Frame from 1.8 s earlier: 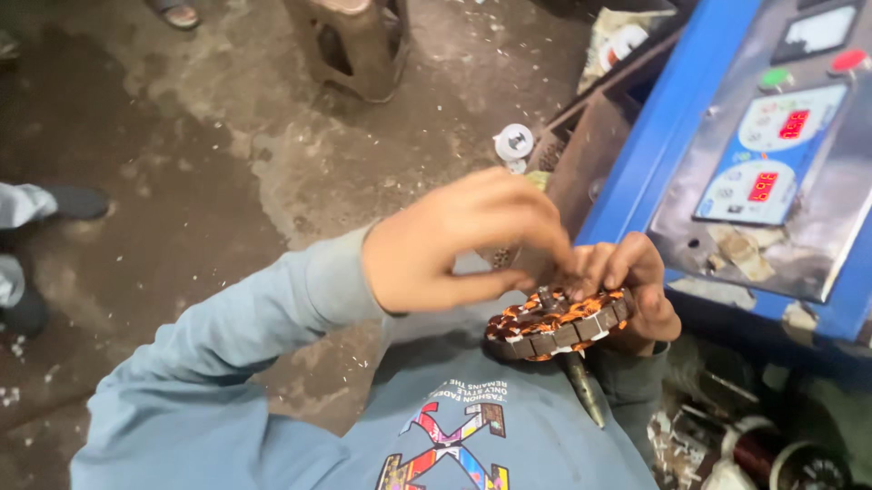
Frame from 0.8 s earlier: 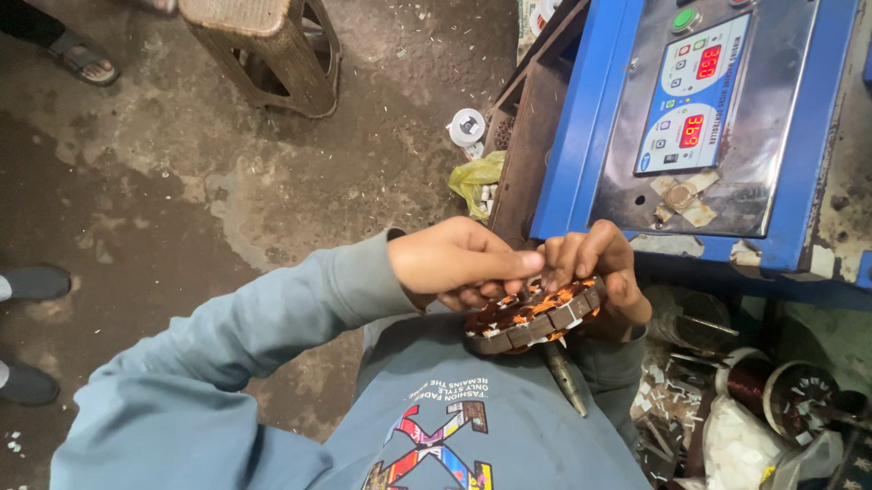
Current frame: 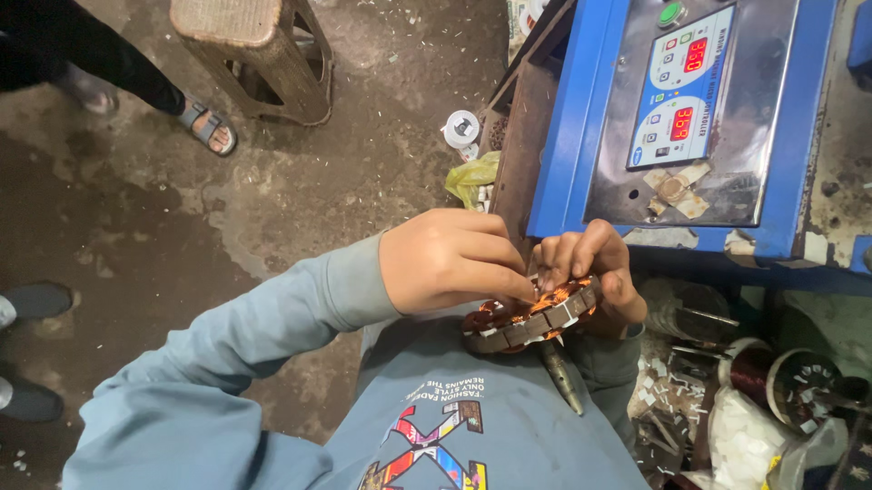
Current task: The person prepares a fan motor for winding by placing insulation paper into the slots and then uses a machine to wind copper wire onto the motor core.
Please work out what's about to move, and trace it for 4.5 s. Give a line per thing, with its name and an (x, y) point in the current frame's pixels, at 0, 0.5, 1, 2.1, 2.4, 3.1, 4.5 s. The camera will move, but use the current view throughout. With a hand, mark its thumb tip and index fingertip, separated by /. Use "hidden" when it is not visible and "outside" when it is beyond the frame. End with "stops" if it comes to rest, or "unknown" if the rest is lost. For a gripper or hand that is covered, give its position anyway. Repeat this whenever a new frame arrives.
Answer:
left hand: (499, 302)/(533, 291) (522, 291)/(520, 306) (508, 309)/(529, 297) (530, 294)/(515, 317) (519, 286)/(565, 292) (534, 280)/(540, 267) (517, 309)/(524, 307)

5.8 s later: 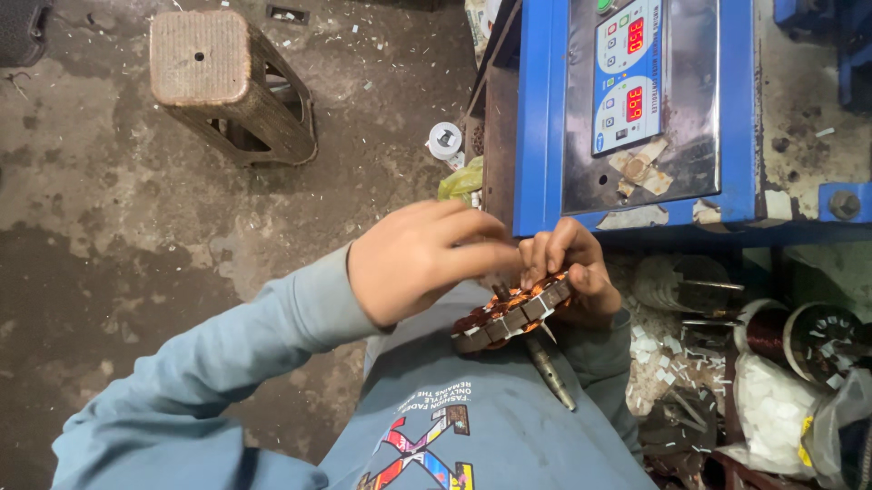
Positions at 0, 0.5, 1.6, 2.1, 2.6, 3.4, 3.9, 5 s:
copper-wound fan motor stator with shaft: (512, 312) (517, 313) (590, 382) (601, 393) (593, 334) (601, 333) (582, 321) (575, 310)
large metal shears: hidden hidden (604, 443) (604, 443) (568, 435) (541, 447) (532, 400) (525, 351)
left hand: (464, 278)/(503, 263) (508, 282)/(499, 299) (603, 373)/(595, 360) (573, 389)/(606, 377) (563, 339)/(592, 325) (597, 328)/(595, 325) (573, 315)/(572, 312) (566, 308)/(568, 309)
right hand: (577, 270)/(559, 265) (589, 276)/(567, 267) (646, 367)/(619, 362) (663, 401)/(642, 400) (534, 424)/(536, 443) (515, 450)/(512, 445) (531, 469)/(477, 428) (533, 381)/(478, 382)

